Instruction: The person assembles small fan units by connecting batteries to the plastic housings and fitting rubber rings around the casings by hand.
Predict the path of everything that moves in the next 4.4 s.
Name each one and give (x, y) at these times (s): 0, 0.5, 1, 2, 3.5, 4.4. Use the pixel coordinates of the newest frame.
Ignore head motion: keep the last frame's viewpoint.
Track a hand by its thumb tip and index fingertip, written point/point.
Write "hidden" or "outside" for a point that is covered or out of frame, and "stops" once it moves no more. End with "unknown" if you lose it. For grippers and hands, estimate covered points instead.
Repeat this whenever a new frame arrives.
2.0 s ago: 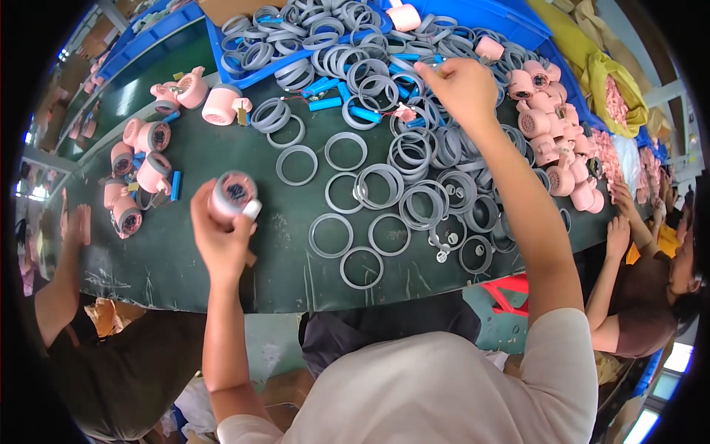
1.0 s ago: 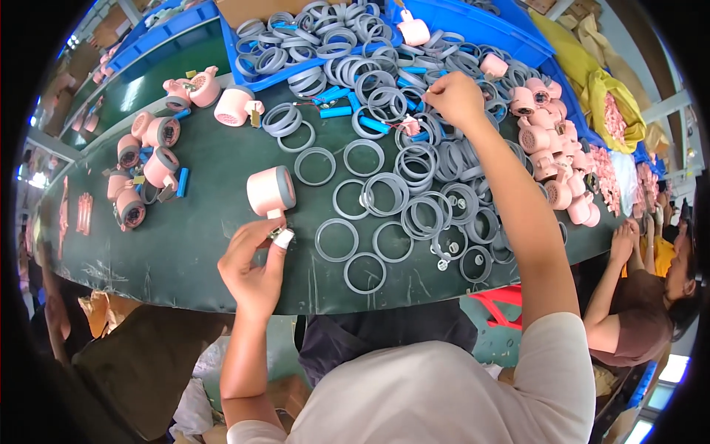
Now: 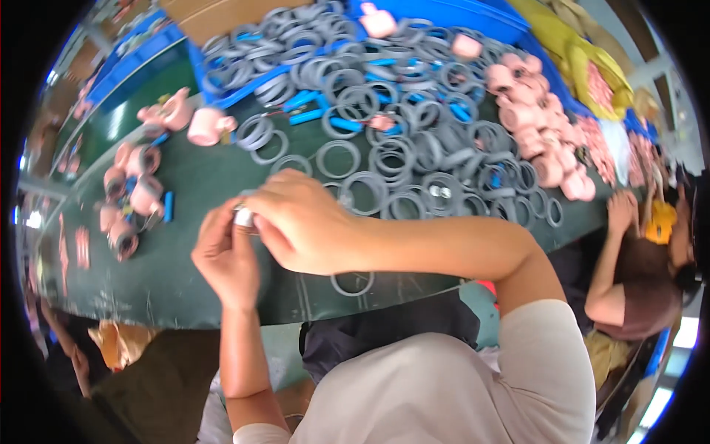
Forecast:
pink fan housing with grey ring: (242, 192) (169, 149) stops
pink fan housing: hidden (503, 82) (269, 229) (261, 209) (256, 193) (207, 201)
grey rubber ring: hidden hidden hidden hidden (361, 91) (346, 96)
blue battery: hidden hidden hidden hidden (279, 268) (262, 253)
left hand: (245, 210)/(245, 196) (234, 217)/(222, 181) (301, 242)/(254, 191) (263, 257)/(247, 236) (269, 207)/(236, 180) (226, 228)/(171, 190)
right hand: (268, 221)/(257, 212) (498, 86)/(500, 64) (315, 172)/(318, 147) (290, 222)/(285, 217) (361, 88)/(356, 90) (402, 57)/(331, 35)

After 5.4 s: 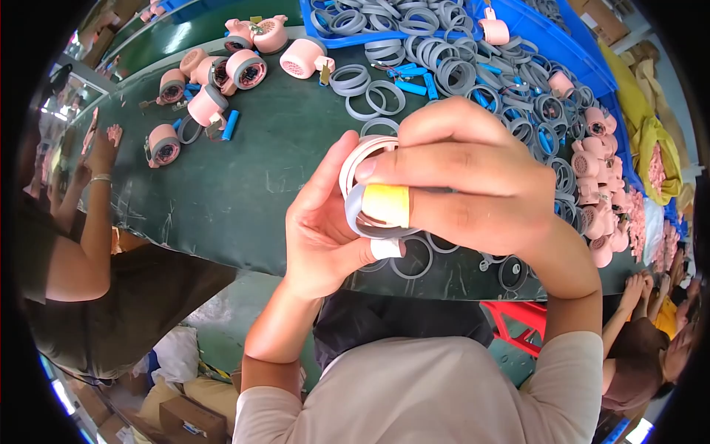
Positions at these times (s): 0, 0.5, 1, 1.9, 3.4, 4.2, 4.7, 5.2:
pink fan housing: (372, 172) (367, 174) (363, 137) (239, 93) stops
grey rubber ring: (383, 209) (376, 203) (370, 140) (233, 87) stops
blue battery: hidden hidden (383, 206) (256, 134) stops
pink fan housing: (560, 83) (560, 83) (557, 82) (554, 81) (437, 210) (435, 215) (425, 195) (431, 208)
grey rubber ring: hidden hidden hidden hidden (468, 229) (484, 236) (465, 223) (500, 225)
left hand: (398, 252)/(351, 130) (397, 255)/(343, 132) (394, 162)/(371, 91) (394, 264)/(411, 207) (454, 261)/(415, 167) (465, 263)/(402, 168) (454, 241)/(401, 155) (453, 265)/(405, 163)
right hand: (398, 213)/(385, 191) (393, 208)/(389, 185) (355, 78)/(357, 102) (557, 91)/(565, 76) (470, 222)/(476, 194) (528, 227)/(482, 222) (514, 234)/(480, 193) (497, 250)/(510, 221)

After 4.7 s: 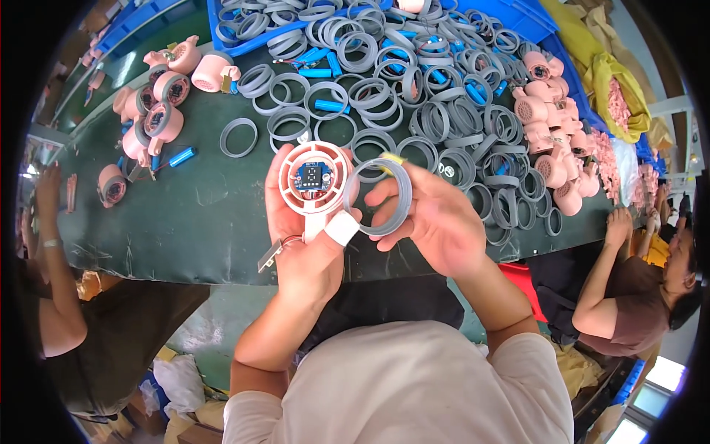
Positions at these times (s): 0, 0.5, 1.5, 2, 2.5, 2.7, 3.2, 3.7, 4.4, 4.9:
pink fan housing: (315, 178) (329, 188) (361, 229) (358, 223) (287, 101) stops
grey rubber ring: (377, 196) (410, 190) (365, 234) (373, 229) (303, 106) stops
pink fan housing: hidden hidden hidden hidden (564, 165) (461, 215) (379, 204) (400, 176) (431, 192) (430, 193)
grey rubber ring: hidden hidden hidden hidden hidden hidden (476, 219) (420, 195) (455, 213) (446, 221)
left hand: (350, 218)/(290, 144) (361, 244)/(297, 150) (380, 285)/(322, 182) (371, 250)/(373, 206) (320, 190)/(339, 114) (425, 299)/(388, 173) (359, 236)/(347, 174) (415, 244)/(373, 140) (438, 262)/(384, 150) (441, 267)/(369, 148)
right hand: (429, 196)/(387, 161) (408, 218)/(413, 183) (381, 208)/(406, 161) (521, 177)/(541, 159) (550, 175)/(575, 166) (418, 282)/(424, 266) (479, 242)/(482, 231) (411, 188)/(419, 154) (460, 200)/(468, 168) (442, 224)/(473, 184)

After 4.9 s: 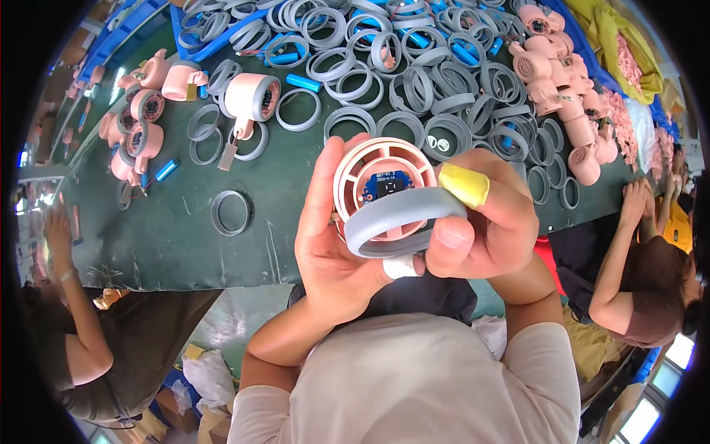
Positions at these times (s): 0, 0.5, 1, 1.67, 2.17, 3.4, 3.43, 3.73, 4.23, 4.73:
pink fan housing: (385, 186) (368, 183) (389, 166) (456, 73) (431, 44) outside stops
grey rubber ring: (406, 222) (385, 208) (399, 176) (443, 85) (416, 49) outside stops
pink fan housing: hidden hidden hidden hidden hidden (325, 197) (327, 198) (305, 200) (319, 194) hidden
grey rubber ring: (569, 194) (569, 194) (569, 194) (569, 194) (569, 194) (569, 189) (569, 189) (605, 182) (504, 163) (417, 202)
left hand: (423, 267)/(327, 136) (409, 253)/(319, 135) (410, 222)/(368, 124) (472, 128)/(467, 42) (444, 71)/(433, 4) (361, 229)/(306, 153) (366, 228)/(311, 154) (343, 236)/(290, 160) (346, 228)/(313, 159) unknown
right hand: (408, 223)/(442, 169) (396, 195)/(428, 167) (381, 171)/(388, 109) (513, 18)/(454, 33) (534, 58)/(519, 65) (559, 205)/(573, 197) (558, 202)/(570, 195) (616, 200)/(605, 170) (489, 205)/(524, 157) (440, 228)/(410, 179)

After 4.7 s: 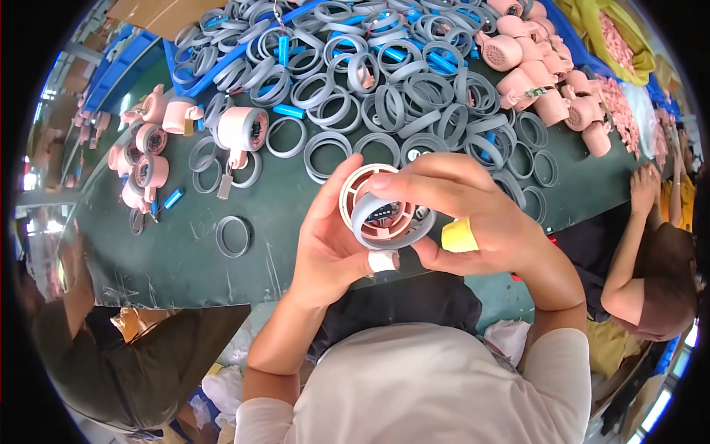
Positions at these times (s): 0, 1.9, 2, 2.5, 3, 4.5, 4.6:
grey rubber ring: (394, 218) (322, 24) stops
pink fan housing: hidden (356, 255) (330, 242) (414, 261) (418, 273) (384, 255) (395, 244)
grey rubber ring: hidden (556, 203) (543, 202) (511, 179) (479, 204) (409, 245) (419, 237)
right hand: (422, 241)/(379, 197) (456, 256)/(452, 224) (540, 207)/(541, 195) (533, 201)/(537, 200) (512, 216)/(520, 186) (423, 223)/(421, 176) (438, 208)/(427, 176)

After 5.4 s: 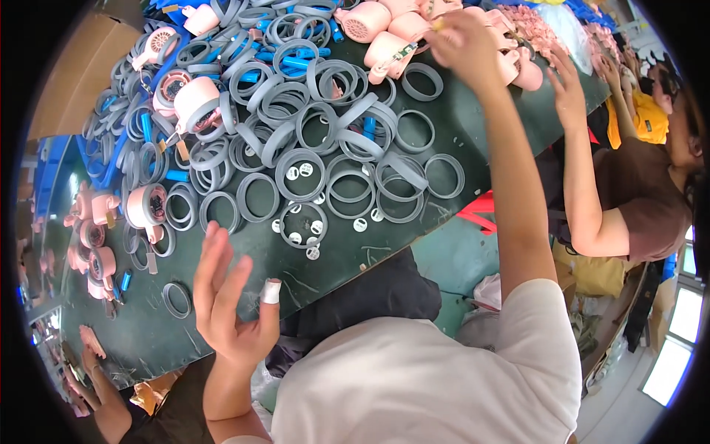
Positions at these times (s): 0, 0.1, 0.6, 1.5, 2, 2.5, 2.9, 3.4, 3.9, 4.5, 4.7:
pink fan housing: hidden (444, 48) (292, 303) (251, 188) (256, 229) (256, 241) (268, 273) (147, 56) (135, 86) stops
grey rubber ring: hidden hidden (415, 132) (258, 168) (265, 256) (267, 266) (283, 283) (158, 68) (134, 77) stops
pink fan housing: hidden hidden hidden (471, 73) (471, 73) (471, 73) (471, 73) (492, 68) (261, 291) (250, 279) (268, 265)
left hand: (264, 281)/(245, 253) (264, 282)/(247, 257) (323, 306)/(281, 269) (281, 232)/(227, 165) (300, 297)/(216, 188) (302, 301)/(206, 204) (311, 304)/(252, 242) (164, 117)/(149, 55) (281, 310)/(217, 241) (271, 287)/(224, 251) (294, 289)/(246, 242)
right hand: (432, 34)/(446, 18) (434, 35)/(445, 23) (405, 128)/(402, 115) (248, 155)/(240, 128) (250, 254)/(221, 214) (255, 257)/(239, 216) (269, 274)/(242, 232) (486, 62)/(498, 39) (300, 295)/(269, 222) (364, 89)/(355, 84) (380, 80)/(363, 78)

